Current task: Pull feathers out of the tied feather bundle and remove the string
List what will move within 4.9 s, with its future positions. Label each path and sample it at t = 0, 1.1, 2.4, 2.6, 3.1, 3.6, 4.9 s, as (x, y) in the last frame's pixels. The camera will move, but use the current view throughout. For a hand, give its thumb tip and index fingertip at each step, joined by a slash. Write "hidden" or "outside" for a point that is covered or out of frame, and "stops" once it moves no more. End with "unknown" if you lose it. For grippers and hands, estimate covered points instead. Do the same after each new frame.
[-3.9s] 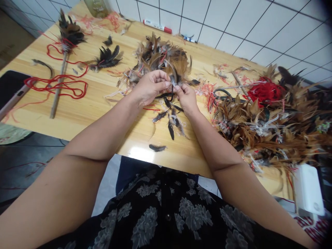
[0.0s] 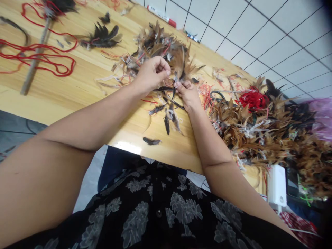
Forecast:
small bunch of brown feathers: (181, 68) (194, 68) (181, 67) (180, 66) (179, 67) (176, 68) (170, 69)
strand of feathers tied with red and white string: (126, 68) (139, 89) (127, 69) stops
right hand: (171, 75)/(176, 85) (183, 68)/(182, 81) (170, 77)/(175, 83) (169, 78)/(173, 83) (166, 83)/(171, 88) (164, 87)/(171, 94) (162, 79)/(169, 89)

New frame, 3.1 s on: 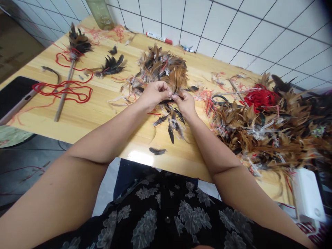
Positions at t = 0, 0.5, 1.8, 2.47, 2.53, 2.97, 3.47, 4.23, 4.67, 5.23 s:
small bunch of brown feathers: (177, 79) (174, 81) (169, 82) (170, 82) (171, 82) (173, 82) (177, 75) (179, 74) stops
strand of feathers tied with red and white string: (132, 88) (132, 88) (132, 88) (132, 88) (132, 88) (132, 88) (138, 94) (144, 102) (146, 102) (150, 104)
left hand: (174, 96)/(168, 92) (178, 100)/(168, 98) (178, 86)/(168, 93) (176, 96)/(173, 92) (176, 98)/(174, 93) (177, 96)/(173, 91) (140, 86)/(135, 82) (170, 85)/(164, 83) (170, 89)/(162, 87) (166, 88)/(164, 86)
right hand: (167, 94)/(172, 98) (165, 99)/(173, 104) (162, 93)/(170, 99) (168, 97)/(173, 98) (167, 98)/(174, 100) (168, 97)/(175, 101) (172, 89)/(176, 96) (171, 85)/(172, 95) stops

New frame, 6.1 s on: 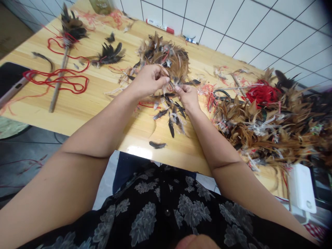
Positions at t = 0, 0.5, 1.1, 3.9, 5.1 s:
small bunch of brown feathers: (179, 71) (177, 70) (179, 71) (173, 79) (170, 77)
strand of feathers tied with red and white string: (150, 98) (149, 94) (130, 82) stops
left hand: (170, 82)/(166, 79) (174, 71)/(161, 69) (176, 76)/(169, 70) (180, 93)/(167, 87) (175, 92)/(168, 86)
right hand: (169, 81)/(173, 90) (168, 83)/(174, 91) (164, 80)/(171, 91) (168, 94)/(170, 97) (163, 91)/(172, 96)

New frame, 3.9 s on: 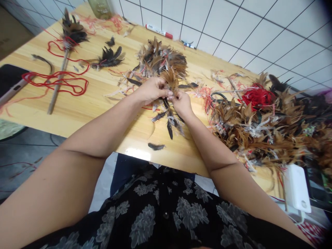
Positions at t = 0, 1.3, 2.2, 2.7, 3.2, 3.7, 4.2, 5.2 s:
small bunch of brown feathers: (172, 82) (168, 81) (181, 74) (180, 74) (177, 72) (176, 72) (177, 73) (172, 77)
strand of feathers tied with red and white string: (130, 84) (130, 84) (138, 98) (148, 98) (148, 101) (148, 102) (132, 84) (132, 84)
left hand: (178, 96)/(166, 89) (174, 94)/(166, 88) (156, 110)/(150, 108) (159, 90)/(156, 85) (170, 87)/(166, 83) (169, 89)/(167, 85) (170, 91)/(169, 85) (181, 94)/(171, 92)
right hand: (166, 96)/(168, 99) (162, 94)/(171, 98) (171, 83)/(174, 92) (171, 82)/(174, 93) (168, 85)/(171, 94) (164, 85)/(170, 94) (161, 86)/(173, 97) (161, 94)/(169, 98)

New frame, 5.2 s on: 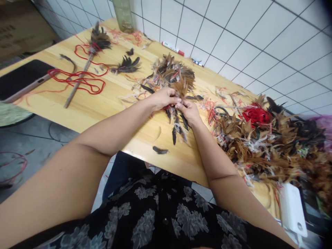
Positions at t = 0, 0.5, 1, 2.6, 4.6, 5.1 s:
small bunch of brown feathers: (182, 89) (185, 87) hidden (187, 86) (182, 89) (189, 86)
left hand: (188, 104)/(179, 102) (184, 103)/(182, 101) (180, 95)/(178, 90) (182, 98)/(178, 96) (186, 105)/(182, 102) (156, 78)/(160, 72)

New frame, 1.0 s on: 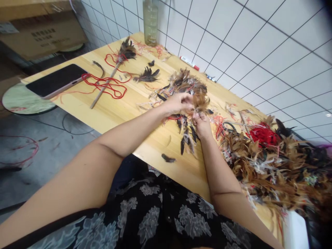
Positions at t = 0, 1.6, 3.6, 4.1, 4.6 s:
left hand: (191, 108)/(191, 103) (193, 111)/(190, 108) (197, 117)/(192, 114) (171, 89)/(176, 85) (148, 78)/(153, 76)

